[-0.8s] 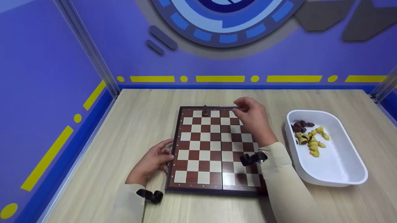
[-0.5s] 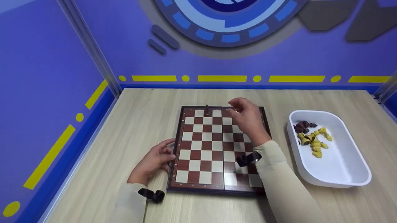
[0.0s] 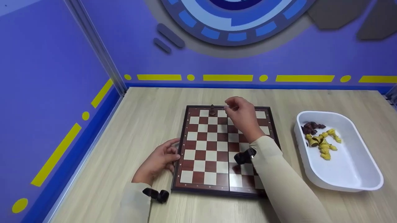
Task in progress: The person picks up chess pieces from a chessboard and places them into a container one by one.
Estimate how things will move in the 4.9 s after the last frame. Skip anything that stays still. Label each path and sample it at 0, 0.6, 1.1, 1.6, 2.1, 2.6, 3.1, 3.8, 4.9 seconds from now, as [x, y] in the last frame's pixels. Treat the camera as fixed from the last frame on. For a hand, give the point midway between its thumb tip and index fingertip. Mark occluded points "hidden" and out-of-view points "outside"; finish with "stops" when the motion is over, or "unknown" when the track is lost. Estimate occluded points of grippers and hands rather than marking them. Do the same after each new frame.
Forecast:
dark brown chess piece: [212, 110] [212, 110] [212, 110] [212, 110] [212, 110] [213, 109] [217, 113] [224, 117] [242, 127]
right hand: [227, 107] [221, 107] [215, 108] [212, 108] [214, 108] [214, 107] [217, 111] [223, 116] [242, 124]

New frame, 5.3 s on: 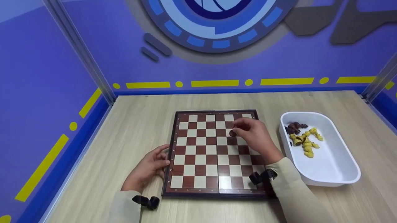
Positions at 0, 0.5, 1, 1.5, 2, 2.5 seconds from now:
dark brown chess piece: [233, 131] [237, 131] [244, 129] [257, 126] [271, 123] [283, 122]
right hand: [235, 129] [239, 127] [246, 124] [259, 121] [275, 118] [288, 117]

